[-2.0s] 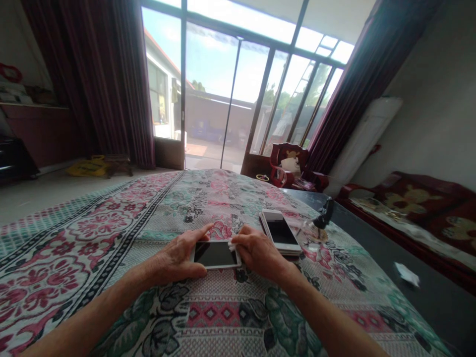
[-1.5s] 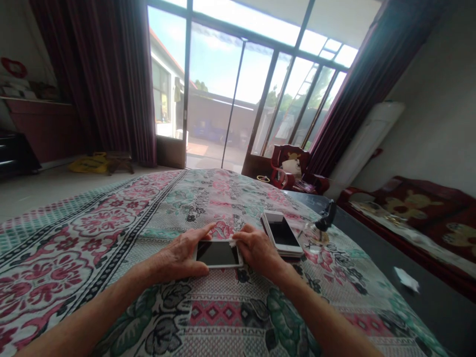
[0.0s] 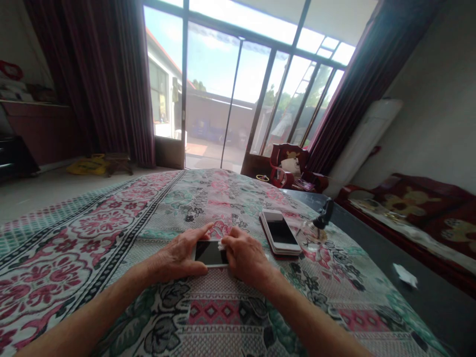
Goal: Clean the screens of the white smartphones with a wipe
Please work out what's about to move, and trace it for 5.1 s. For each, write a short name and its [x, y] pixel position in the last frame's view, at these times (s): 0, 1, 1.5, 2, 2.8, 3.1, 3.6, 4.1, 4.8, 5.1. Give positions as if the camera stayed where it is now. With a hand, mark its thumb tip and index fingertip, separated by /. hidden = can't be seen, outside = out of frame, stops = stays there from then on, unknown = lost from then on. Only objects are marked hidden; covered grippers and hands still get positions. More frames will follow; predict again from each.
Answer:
small white wipe: [222, 246] [217, 243] [210, 248] [200, 273] [196, 264] [195, 242] [193, 242] [189, 260] [193, 246] [188, 260]
left hand: [202, 268]/[213, 225] [193, 275]/[203, 246] [193, 275]/[203, 245] [193, 275]/[202, 247] [185, 273]/[195, 243] stops
right hand: [228, 250]/[225, 253] [223, 245]/[220, 249] [214, 248]/[211, 253] [209, 272]/[202, 277] [203, 261]/[199, 267] [198, 245]/[195, 248] [198, 247]/[191, 245] [195, 264]/[188, 269] [201, 249]/[194, 249] [196, 261]/[186, 263]

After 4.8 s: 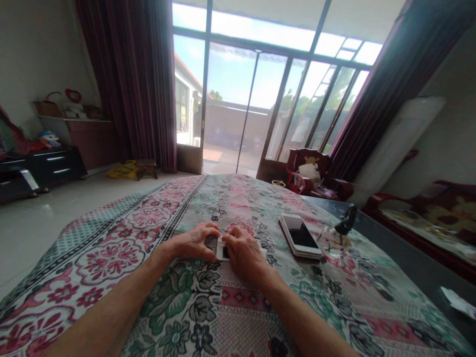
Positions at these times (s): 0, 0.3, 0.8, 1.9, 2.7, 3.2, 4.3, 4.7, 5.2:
small white wipe: [221, 241] [218, 252] [219, 255] [253, 258] [239, 251] [230, 260] [226, 252] [226, 240] [222, 241]
right hand: [227, 243]/[221, 243] [224, 253]/[216, 254] [227, 257]/[217, 258] [260, 264]/[251, 258] [245, 253]/[239, 253] [237, 258]/[230, 258] [231, 252]/[228, 255] [229, 239]/[227, 242] [226, 244]/[222, 247]

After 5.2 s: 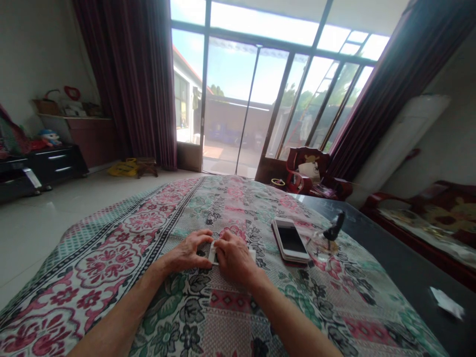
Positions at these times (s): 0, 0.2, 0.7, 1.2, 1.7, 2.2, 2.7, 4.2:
small white wipe: [214, 246] [213, 242] [218, 247] [217, 258] [223, 246] [217, 238] [246, 247] [242, 244]
left hand: [209, 265]/[213, 243] [208, 265]/[214, 239] [209, 267]/[215, 241] [209, 267]/[215, 241] [209, 266]/[216, 243] [209, 265]/[215, 242] [210, 264]/[215, 243] [221, 265]/[222, 242]
right hand: [218, 250]/[215, 252] [216, 243]/[213, 244] [222, 249]/[218, 252] [221, 257]/[219, 262] [228, 245]/[226, 249] [220, 245]/[218, 246] [250, 247]/[248, 251] [244, 244]/[240, 246]

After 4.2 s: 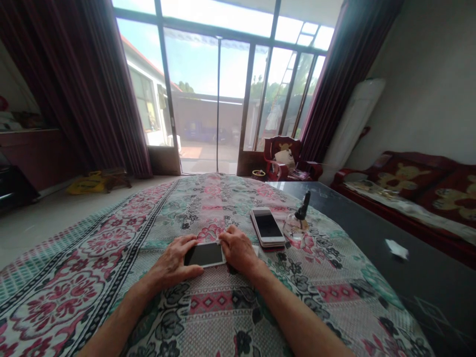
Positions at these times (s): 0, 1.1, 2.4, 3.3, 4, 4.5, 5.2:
small white wipe: [220, 241] [224, 261] [216, 263] [209, 263] [215, 248] [211, 253] [216, 245]
left hand: [201, 267]/[200, 244] [201, 269]/[200, 243] [201, 269]/[201, 243] [201, 270]/[201, 244] [200, 270]/[201, 243] [200, 271]/[201, 243] [186, 276]/[192, 243]
right hand: [222, 241]/[219, 244] [229, 258]/[221, 261] [219, 264]/[217, 269] [213, 266]/[213, 269] [220, 250]/[217, 249] [217, 253]/[212, 254] [219, 246]/[216, 247]

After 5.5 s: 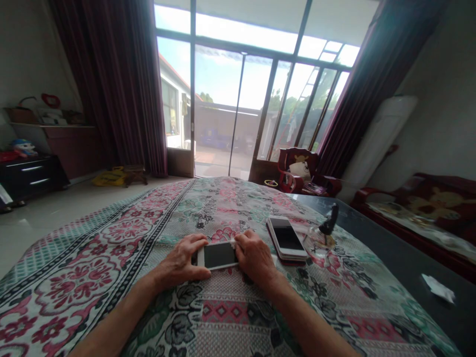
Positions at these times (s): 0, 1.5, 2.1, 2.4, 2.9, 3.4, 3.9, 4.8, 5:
small white wipe: [233, 243] [210, 256] [218, 257] [219, 258] [227, 250] [231, 248] [215, 264] [233, 249] [230, 250]
right hand: [238, 244]/[235, 245] [213, 257]/[215, 263] [223, 257]/[224, 264] [225, 258]/[225, 266] [230, 252]/[230, 258] [234, 250]/[233, 255] [218, 263]/[220, 271] [235, 253]/[234, 256] [217, 267]/[218, 273]

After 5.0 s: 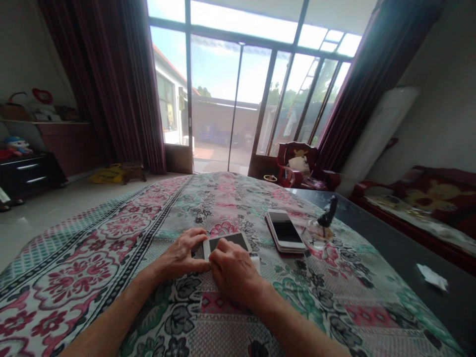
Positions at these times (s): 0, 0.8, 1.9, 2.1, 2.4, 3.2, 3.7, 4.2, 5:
white smartphone: [226, 248] [225, 249] [225, 249] [225, 249] [225, 247] [223, 261] [223, 262] [223, 262] [229, 253]
small white wipe: [229, 244] [220, 252] [214, 244] [214, 246] [239, 233] [238, 255] [228, 254] [235, 256] [242, 239]
white cloth: [255, 263] [255, 263] [255, 263] [255, 263] [255, 263] hidden hidden hidden [236, 281]
left hand: [208, 265]/[209, 243] [206, 265]/[210, 244] [206, 265]/[210, 242] [206, 266]/[211, 243] [206, 266]/[209, 243] [196, 277]/[209, 245] [199, 279]/[208, 248] [199, 277]/[209, 246] [209, 264]/[227, 245]
right hand: [215, 261]/[217, 266] [226, 253]/[224, 254] [219, 249]/[214, 248] [220, 244]/[215, 244] [243, 234]/[238, 235] [246, 257]/[240, 257] [230, 254]/[231, 261] [237, 256]/[233, 262] [250, 252]/[233, 238]

